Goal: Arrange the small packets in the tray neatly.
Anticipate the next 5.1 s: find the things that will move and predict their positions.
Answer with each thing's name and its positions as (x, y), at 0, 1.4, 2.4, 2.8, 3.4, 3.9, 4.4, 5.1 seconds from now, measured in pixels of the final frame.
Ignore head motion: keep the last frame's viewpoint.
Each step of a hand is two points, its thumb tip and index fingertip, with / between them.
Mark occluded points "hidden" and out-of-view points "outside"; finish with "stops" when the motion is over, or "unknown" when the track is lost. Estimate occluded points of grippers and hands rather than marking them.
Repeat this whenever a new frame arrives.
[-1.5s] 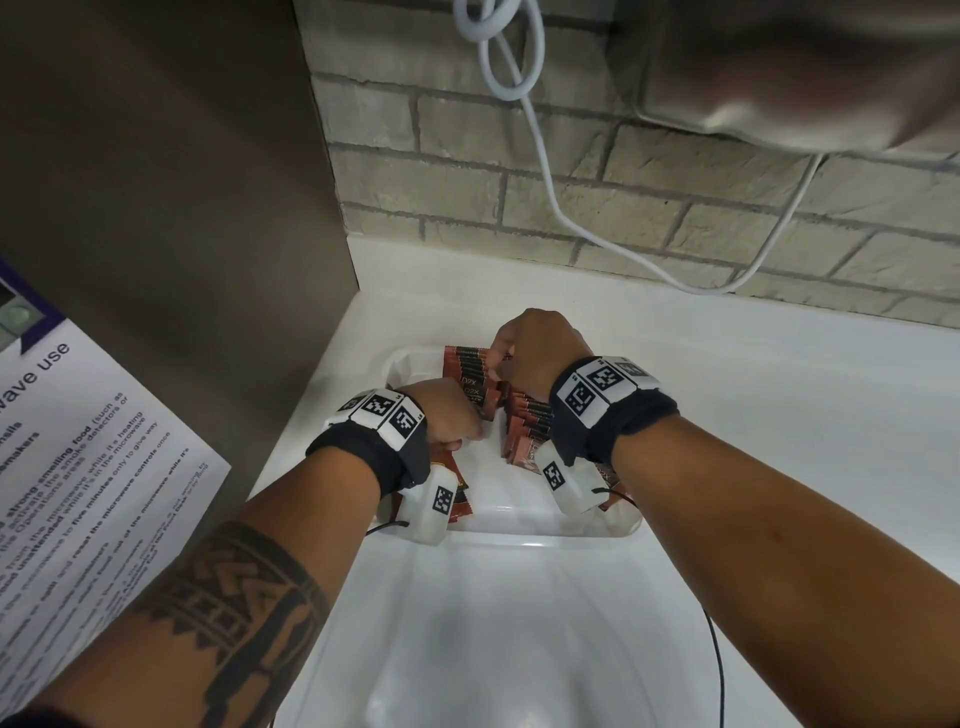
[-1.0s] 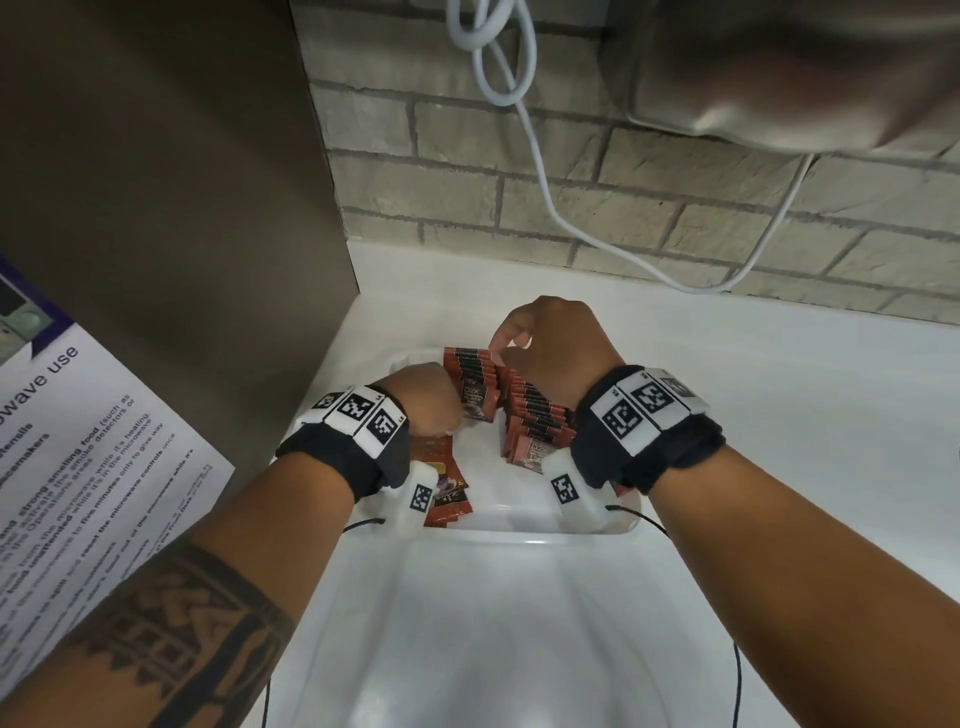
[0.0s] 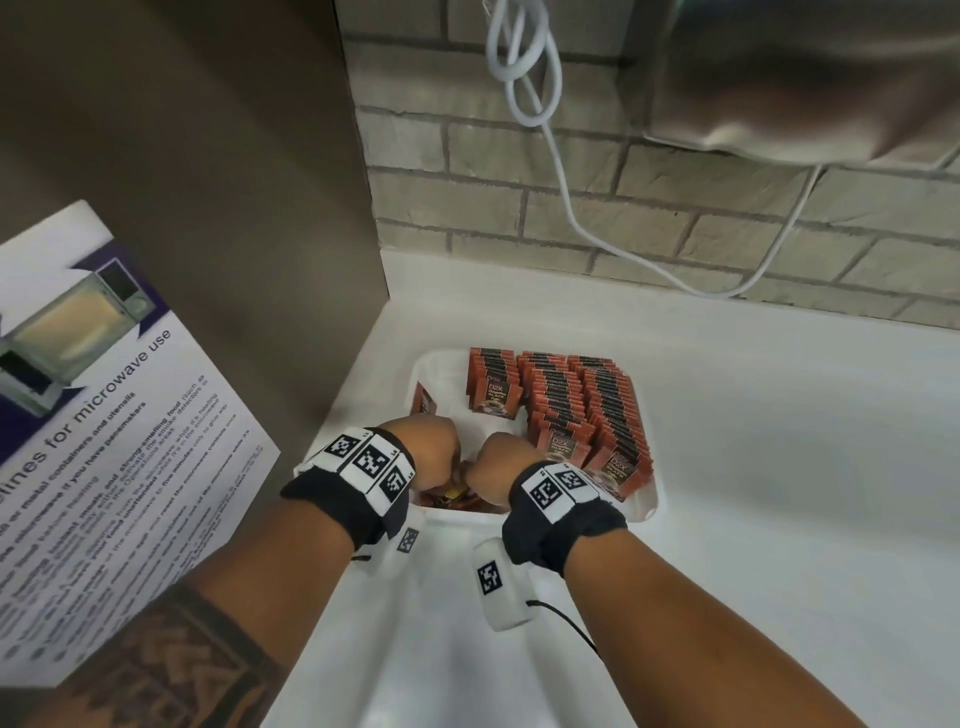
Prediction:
bunch of orange coffee packets: (454, 494) (538, 428) (538, 421) (540, 439) (458, 476) (462, 490) (477, 471) (490, 461)
orange coffee packet: (423, 399) hidden (445, 400) hidden hidden hidden hidden hidden
left hand: (439, 470)/(441, 477) (413, 429)/(413, 424) (442, 419)/(444, 402) (502, 473)/(529, 439) (451, 459)/(459, 453) (474, 465)/(468, 474) (496, 445)/(488, 451) (499, 435)/(494, 434)
right hand: (465, 470)/(485, 481) (552, 423)/(546, 430) (547, 419)/(542, 428) (549, 434)/(541, 435) (487, 480)/(495, 494) (502, 462)/(502, 472) (504, 422)/(509, 437) (514, 370)/(511, 372)

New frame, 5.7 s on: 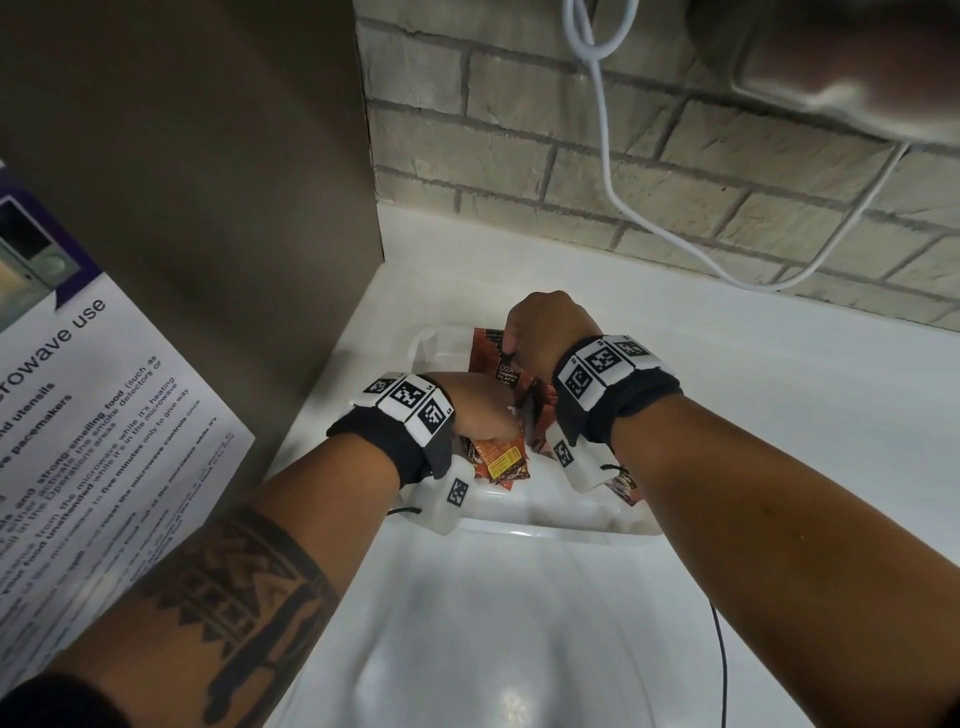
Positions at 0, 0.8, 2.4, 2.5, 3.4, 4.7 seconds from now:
short row of orange coffee packets: (494, 359) (495, 358) (509, 374) (509, 371) stops
left hand: (512, 424)/(507, 420) (516, 423)/(509, 413) (510, 437)/(511, 440) (511, 438)/(511, 438) (506, 433)/(527, 438) (509, 433)/(513, 434)
right hand: (525, 354)/(515, 354) (523, 373)/(513, 357) unknown

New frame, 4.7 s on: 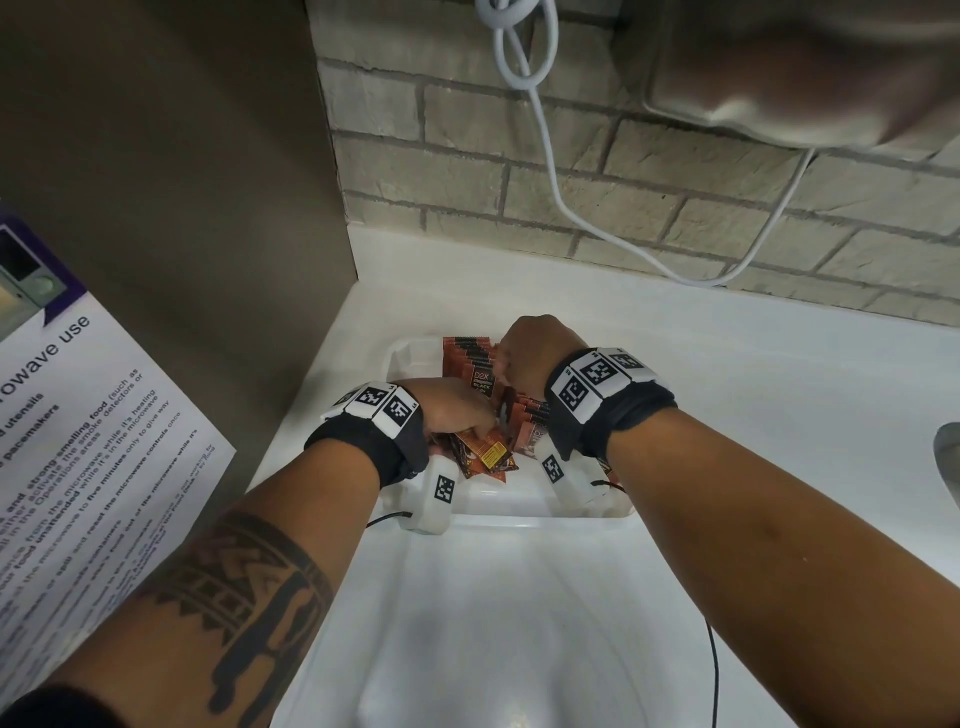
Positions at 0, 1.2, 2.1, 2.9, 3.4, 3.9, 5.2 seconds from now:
right hand: (518, 362)/(515, 379) (516, 368)/(508, 378) (500, 375)/(498, 376) stops

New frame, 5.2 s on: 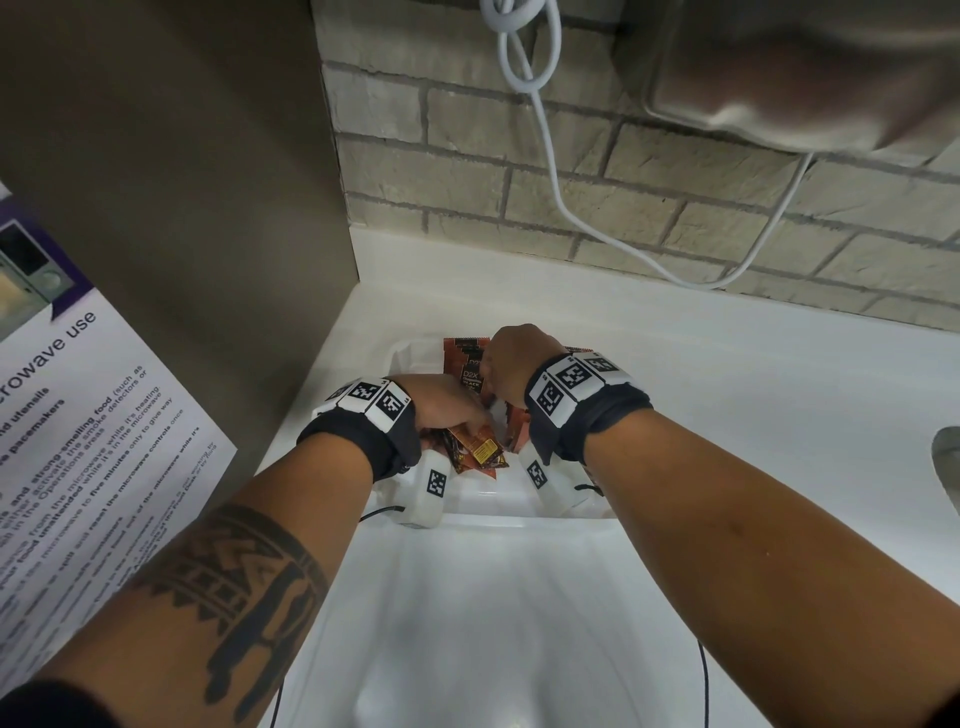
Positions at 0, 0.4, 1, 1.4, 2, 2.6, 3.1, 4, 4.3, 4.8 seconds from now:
bunch of orange coffee packets: (474, 447) (473, 449) (452, 403) (522, 405) (530, 430) (489, 416) (518, 441) (495, 410) (513, 385) (522, 393)
left hand: (474, 431)/(482, 427) (473, 432)/(480, 427) (454, 384)/(477, 376) (539, 395)/(544, 377) (541, 421)/(534, 396) (491, 392)/(491, 380) (529, 419)/(522, 397) (487, 391)/(496, 365) (510, 370)/(511, 344) (520, 399)/(523, 358)
right hand: (499, 372)/(500, 375) (497, 373)/(493, 376) (541, 355)/(523, 373) (538, 388)/(541, 370) (553, 434)/(559, 411) (552, 433)/(569, 439) (542, 446)/(579, 417) (560, 428)/(565, 382) (529, 401)/(543, 384) (554, 392)/(557, 352)

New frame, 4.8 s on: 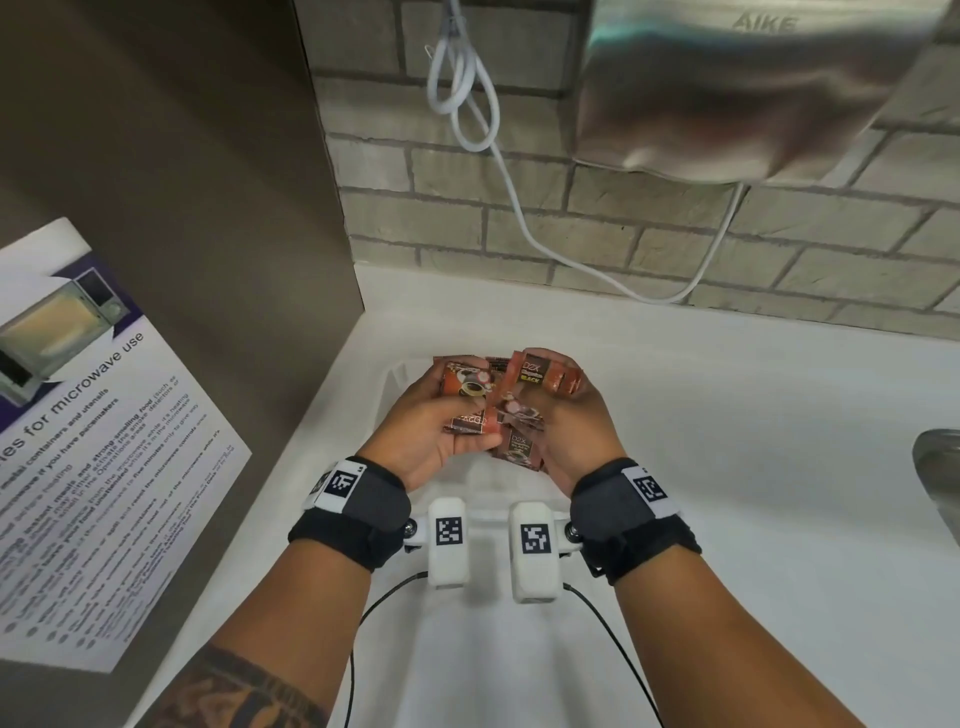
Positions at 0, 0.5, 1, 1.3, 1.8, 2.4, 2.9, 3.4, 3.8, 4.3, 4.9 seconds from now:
bunch of orange coffee packets: (487, 396) (485, 407) (488, 406) (470, 398) (485, 396) (483, 392) (483, 387) (480, 391) (496, 392) (484, 439) (493, 336)
left hand: (484, 401)/(488, 366) (491, 422)/(476, 379) (499, 403)/(491, 371) (464, 390)/(473, 358) (478, 400)/(479, 363) (461, 390)/(465, 360) (465, 388)/(467, 368) (457, 402)/(453, 380) (454, 400)/(469, 384) (490, 470)/(527, 390) (525, 317)/(526, 296)
right hand: (515, 394)/(517, 360) (501, 399)/(509, 381) (479, 443)/(481, 408) (498, 413)/(506, 386) (512, 389)/(519, 369) (527, 384)/(525, 356) (508, 381)/(516, 351) (511, 383)/(521, 349) (461, 400)/(464, 390) (459, 422)/(451, 413) (497, 338)/(498, 330)

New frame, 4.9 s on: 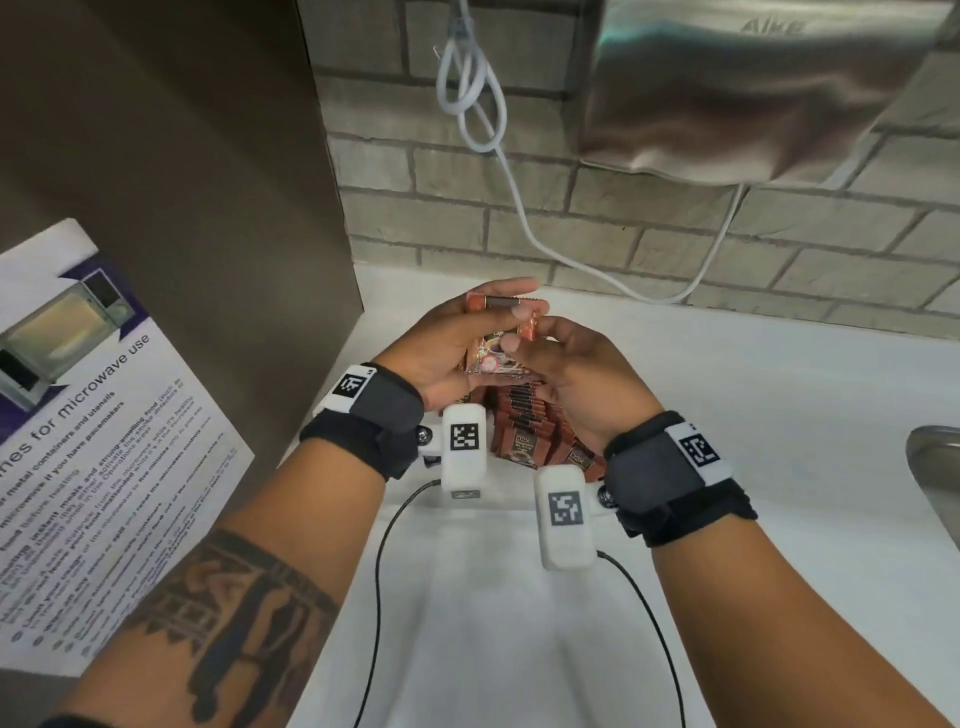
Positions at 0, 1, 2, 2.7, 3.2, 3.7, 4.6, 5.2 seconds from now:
bunch of orange coffee packets: (501, 336) (450, 369) (435, 450) (439, 450) (440, 405) (440, 396) (436, 451) (433, 453)
orange coffee packet: hidden (466, 350) (463, 396) (465, 393) hidden hidden hidden hidden
orange coffee packet: hidden hidden hidden hidden (446, 381) (459, 376) (467, 399) (466, 396)
left hand: (534, 317)/(533, 296) (479, 394)/(483, 349) (464, 442)/(454, 447) (467, 442)/(462, 437) (472, 409)/(471, 404) (470, 415)/(477, 386) (466, 440)/(451, 454) (464, 443)/(451, 454)
right hand: (506, 339)/(506, 331) (477, 337)/(475, 328) (468, 387)/(470, 390) (478, 378)/(472, 377) (457, 388)/(467, 385) (465, 356)/(467, 358) (473, 381)/(471, 388) (476, 388)/(466, 387)

